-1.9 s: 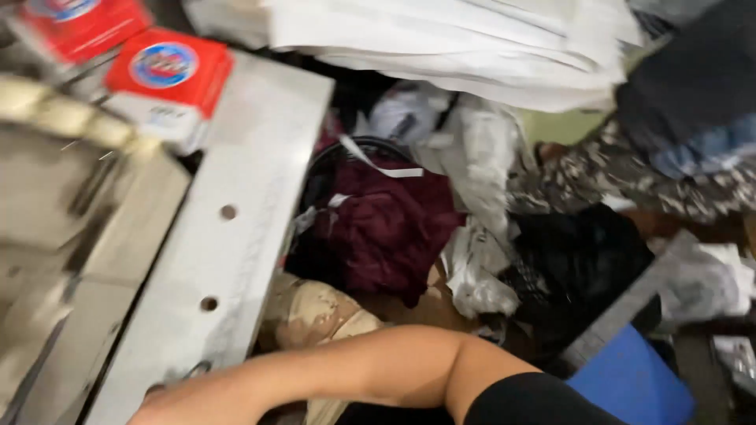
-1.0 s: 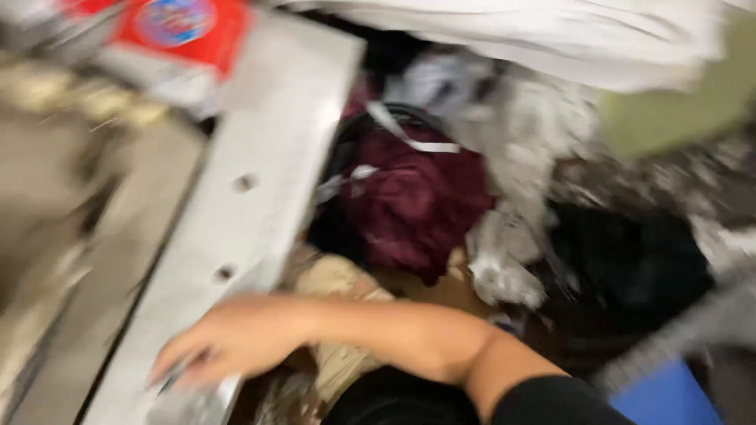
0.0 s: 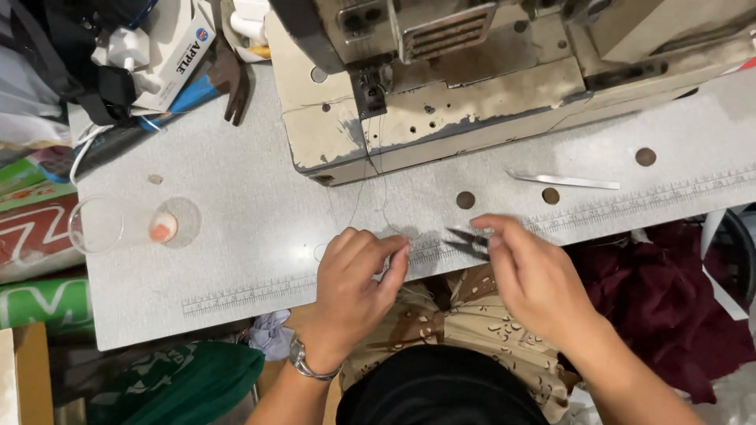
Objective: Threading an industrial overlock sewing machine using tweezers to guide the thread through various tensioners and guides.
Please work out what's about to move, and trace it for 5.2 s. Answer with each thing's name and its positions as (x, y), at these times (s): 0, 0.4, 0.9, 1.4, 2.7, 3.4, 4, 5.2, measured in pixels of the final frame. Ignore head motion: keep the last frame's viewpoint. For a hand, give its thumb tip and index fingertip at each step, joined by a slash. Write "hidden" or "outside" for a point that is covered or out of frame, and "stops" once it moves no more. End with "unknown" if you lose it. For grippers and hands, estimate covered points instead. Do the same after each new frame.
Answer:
black thread snips: (475, 243) (467, 261) (486, 216) (471, 211) stops
curved metal tweezers: (565, 181) (565, 181) (565, 181) (538, 196) (425, 259) (429, 107) (416, 112) (417, 111)
thin dark sewing thread: (383, 195) (388, 202) (383, 201) (378, 196) (396, 190) (401, 131) stops
left hand: (408, 250)/(409, 245) (428, 253)/(421, 254) (418, 257)/(420, 253) (386, 237)/(390, 231) (396, 247)/(408, 233) (312, 252)/(313, 237) (317, 246)/(323, 240) (319, 248)/(325, 243)
right hand: (491, 250)/(475, 227) (455, 267)/(460, 241) (476, 221)/(485, 188) (548, 215)/(538, 202) (440, 282)/(435, 247) (443, 124)/(432, 120) (427, 127)/(423, 130) (429, 128)/(432, 145)

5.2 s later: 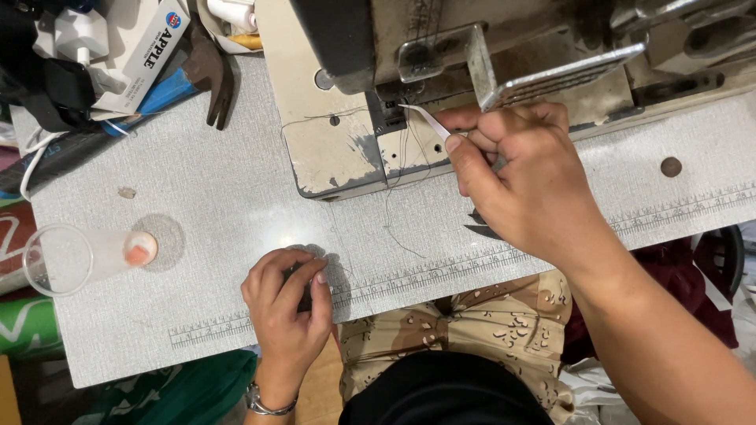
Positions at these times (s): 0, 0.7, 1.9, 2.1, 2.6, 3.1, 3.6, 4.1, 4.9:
curved metal tweezers: (441, 130) (439, 129) (436, 128) (435, 128) (435, 129) (434, 127) (433, 124) (437, 121) (673, 169)
thin dark sewing thread: (418, 148) (417, 147) (417, 147) (417, 147) (416, 148) (415, 147) (415, 147) (414, 145) (398, 192)
right hand: (453, 148)/(452, 164) (450, 145)/(468, 173) (446, 143)/(453, 162) (446, 146)/(453, 160) (443, 145)/(466, 172) (444, 144)/(464, 173) (446, 139)/(466, 174) (448, 130)/(458, 176) (676, 174)/(667, 169)

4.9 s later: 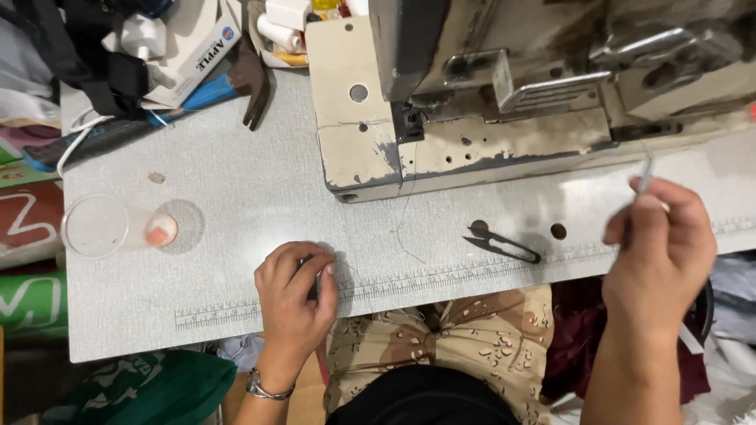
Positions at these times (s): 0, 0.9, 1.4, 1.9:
curved metal tweezers: (641, 191) (618, 330) (647, 245) (664, 197)
left hand: (329, 268)/(337, 260) (389, 214)/(405, 173) (428, 191)/(437, 171) (360, 143)/(344, 91)
right hand: (644, 196)/(636, 191) (632, 358)/(619, 328) (503, 375)/(519, 379) (668, 204)/(662, 200)

